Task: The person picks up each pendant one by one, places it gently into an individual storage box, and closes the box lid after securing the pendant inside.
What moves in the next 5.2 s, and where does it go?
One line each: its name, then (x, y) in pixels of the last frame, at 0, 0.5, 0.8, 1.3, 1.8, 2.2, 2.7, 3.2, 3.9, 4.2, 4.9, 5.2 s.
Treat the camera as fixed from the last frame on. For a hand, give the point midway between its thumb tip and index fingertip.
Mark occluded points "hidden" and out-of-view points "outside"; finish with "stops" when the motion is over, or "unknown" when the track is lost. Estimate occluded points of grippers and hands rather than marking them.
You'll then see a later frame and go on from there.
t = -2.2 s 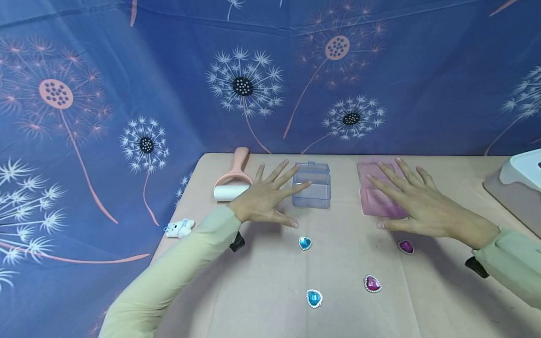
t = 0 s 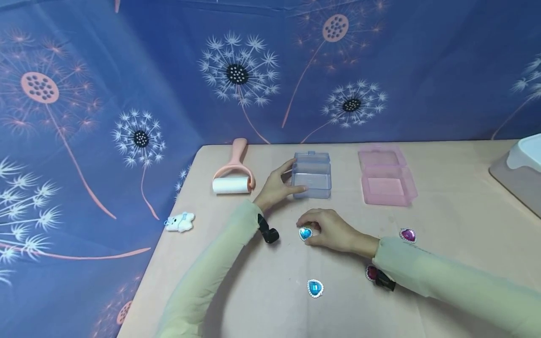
blue heart pendant: (306, 233) (305, 232) (307, 219) (310, 164) (304, 168) (302, 179) (299, 183) stops
right hand: (306, 235) (307, 236) (309, 223) (313, 165) (307, 169) (305, 181) (305, 184) (308, 181) (316, 259) (313, 288) (317, 296) (316, 297)

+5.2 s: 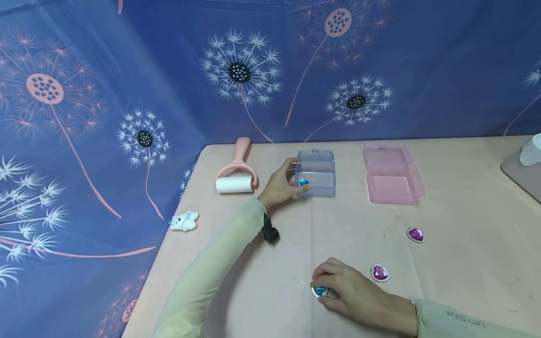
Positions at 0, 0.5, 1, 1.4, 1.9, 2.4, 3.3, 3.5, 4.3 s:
blue heart pendant: (320, 291) (318, 269) (318, 186) (317, 162) (317, 170) (318, 176) (319, 180) stops
left hand: (312, 172) (311, 172) (312, 172) (312, 171) (311, 172) (311, 172) (311, 172) (312, 172) (327, 161)
right hand: (320, 297) (319, 273) (321, 189) (320, 164) (319, 172) (321, 181) (322, 185) (320, 182) (403, 205)

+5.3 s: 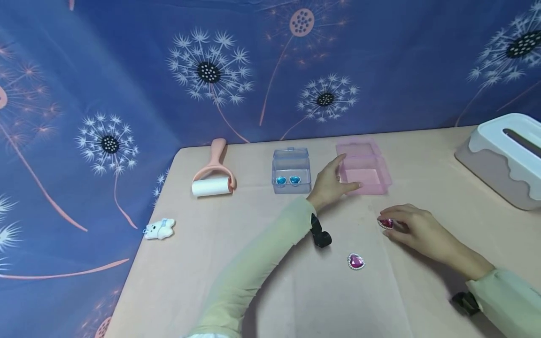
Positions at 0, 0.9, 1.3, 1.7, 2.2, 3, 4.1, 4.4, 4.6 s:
magenta heart pendant: (385, 223) (389, 222) (390, 194) (368, 162) (355, 172) (350, 178) stops
right hand: (389, 227) (392, 227) (395, 197) (372, 165) (360, 175) (355, 179) (356, 245) (356, 261) (356, 265)

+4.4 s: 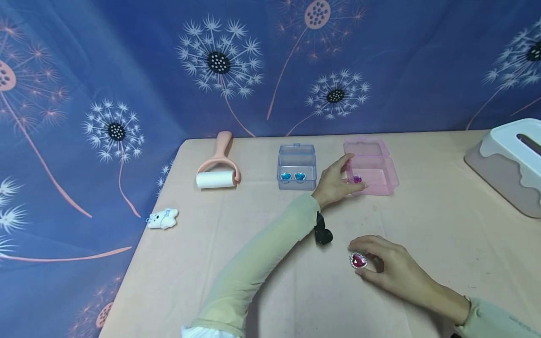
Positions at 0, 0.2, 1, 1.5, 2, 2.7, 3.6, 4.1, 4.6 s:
magenta heart pendant: (358, 260) (359, 261) (360, 257) (371, 216) (385, 170) (370, 170) (371, 177) stops
right hand: (361, 262) (361, 265) (361, 264) (372, 219) (388, 172) (375, 173) (374, 180) (390, 136) unknown

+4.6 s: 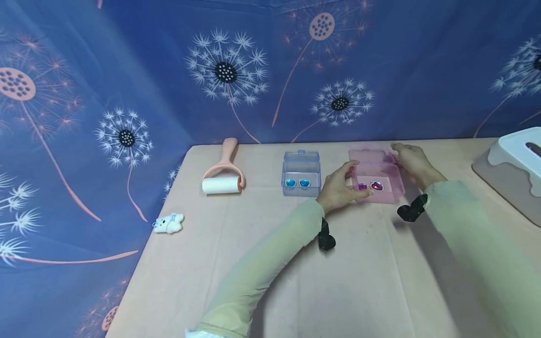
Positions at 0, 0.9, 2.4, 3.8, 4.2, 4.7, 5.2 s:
left hand: (374, 177) (372, 178) (373, 175) (295, 171) stops

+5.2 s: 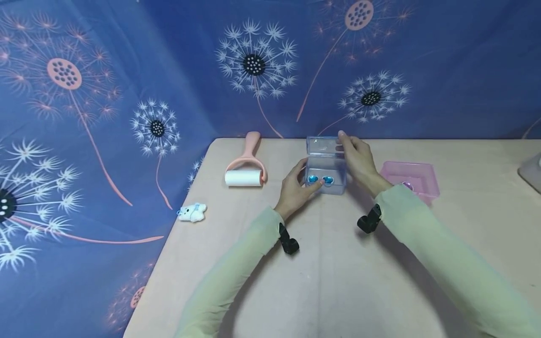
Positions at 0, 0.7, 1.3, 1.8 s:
right hand: (346, 135) (339, 166) (339, 171) (338, 171)

